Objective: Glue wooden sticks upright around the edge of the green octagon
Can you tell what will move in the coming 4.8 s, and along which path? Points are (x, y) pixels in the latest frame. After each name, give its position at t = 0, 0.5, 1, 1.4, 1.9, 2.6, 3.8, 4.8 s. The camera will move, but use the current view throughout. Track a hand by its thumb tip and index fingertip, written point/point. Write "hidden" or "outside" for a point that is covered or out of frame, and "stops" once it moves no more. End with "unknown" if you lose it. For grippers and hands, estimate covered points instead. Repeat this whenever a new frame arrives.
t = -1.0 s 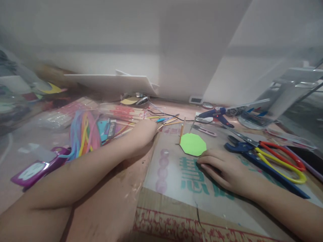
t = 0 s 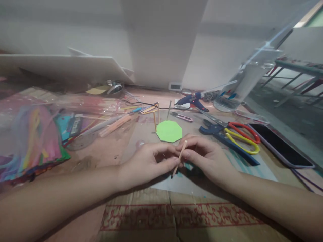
short wooden stick: (179, 159) (172, 146) (171, 144) (172, 146) (180, 153) (182, 153) (172, 141) (173, 142)
blue hot glue gun: (192, 99) (192, 99) (192, 99) (192, 99) (192, 99) (192, 99) (227, 122) (224, 135)
left hand: (181, 162)/(182, 164) (176, 142)/(175, 146) (175, 139)/(172, 148) (181, 144)/(174, 149) (177, 155)/(182, 154) (178, 157)/(180, 160) (170, 143)/(172, 146) (171, 144)/(172, 147)
right hand: (182, 151)/(179, 154) (178, 143)/(177, 143) (176, 149)/(179, 154) (176, 150)/(178, 153) (181, 153)/(177, 154) (200, 112)/(201, 103) (212, 130)/(209, 134) (210, 145)/(215, 147)

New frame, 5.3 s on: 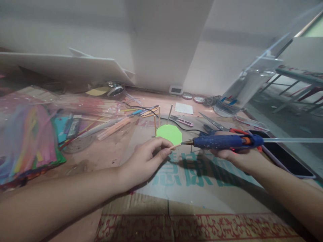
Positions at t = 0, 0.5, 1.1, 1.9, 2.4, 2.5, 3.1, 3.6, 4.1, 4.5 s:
short wooden stick: (173, 148) (173, 148) (173, 148) (173, 146) (176, 150) (176, 149) (177, 151) (175, 148) (170, 149) (158, 149)
blue hot glue gun: (226, 143) (227, 144) (228, 144) (231, 133) (206, 86) (199, 90) (186, 100) (189, 102) stops
left hand: (171, 149)/(172, 152) (171, 150)/(172, 153) (170, 150)/(172, 153) (170, 149)/(171, 152) (172, 152)/(175, 155) (172, 152)/(175, 155) (173, 154)/(177, 156) (174, 153)/(176, 153) (175, 149)/(162, 147) (163, 133)/(154, 139)
right hand: (211, 152)/(214, 152) (211, 153)/(216, 153) (213, 156)/(214, 155) (219, 143)/(215, 146) (200, 92)/(202, 92) (196, 95)/(197, 97) (186, 103)/(186, 102) (189, 107)/(190, 106) (190, 154)/(172, 153) (173, 137)/(167, 140)

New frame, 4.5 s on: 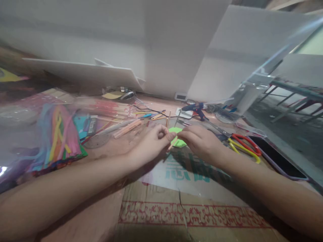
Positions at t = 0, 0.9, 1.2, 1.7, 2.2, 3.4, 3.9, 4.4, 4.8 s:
short wooden stick: (171, 147) (172, 136) stops
left hand: (176, 132)/(167, 138) (165, 138)/(163, 130) (165, 139)/(162, 130) (163, 138)/(156, 136) (164, 143)/(167, 143) (164, 143)/(168, 143) (164, 143)/(168, 143) (164, 143)/(169, 142) (164, 143)/(165, 144)
right hand: (183, 137)/(178, 139) (173, 134)/(173, 137) (173, 136)/(173, 138) (173, 136)/(173, 138) (174, 137)/(173, 139) (173, 137)/(172, 140) (173, 138)/(173, 140) (174, 137)/(171, 131) (170, 138)/(171, 139)

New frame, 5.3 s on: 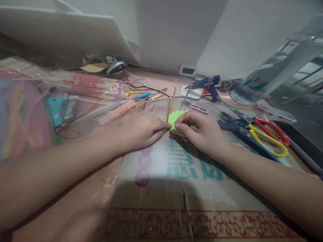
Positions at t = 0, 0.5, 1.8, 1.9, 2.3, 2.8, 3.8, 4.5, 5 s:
green octagon with upright sticks: (180, 123) (180, 123) (180, 123) (180, 123) (180, 123) (185, 124) (189, 128) (186, 128) (185, 128)
left hand: (165, 131)/(171, 129) (165, 132)/(170, 131) (165, 132)/(170, 129) (165, 131)/(170, 130) (165, 131)/(170, 130) (164, 130)/(170, 130) (156, 116)/(165, 115) (162, 117)/(176, 97) (166, 122)/(181, 102)
right hand: (176, 124)/(177, 128) (177, 125)/(176, 132) (186, 119)/(181, 103) (192, 118)/(187, 96) (193, 117)/(186, 100) (213, 112)/(204, 115) (203, 135)/(203, 132) (212, 123)/(204, 125) (214, 123)/(205, 125)

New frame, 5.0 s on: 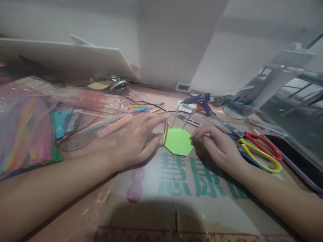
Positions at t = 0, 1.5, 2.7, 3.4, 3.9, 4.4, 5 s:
left hand: (159, 136)/(171, 119) (168, 141)/(164, 143) (165, 140)/(173, 120) (168, 140)/(167, 139) (168, 140)/(164, 142) (167, 139)/(170, 125) (165, 138)/(168, 126)
right hand: (205, 137)/(197, 139) (187, 159)/(177, 155) stops

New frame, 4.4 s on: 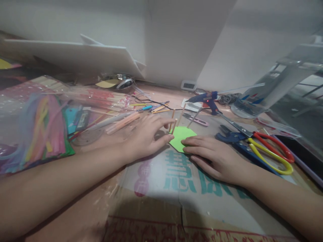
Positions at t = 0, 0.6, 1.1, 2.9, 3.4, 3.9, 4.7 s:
left hand: (172, 137)/(176, 123) (171, 136)/(174, 124) (172, 137)/(170, 136) (169, 133)/(170, 131) (169, 131)/(170, 130) (168, 128)/(168, 130) (172, 138)/(170, 139)

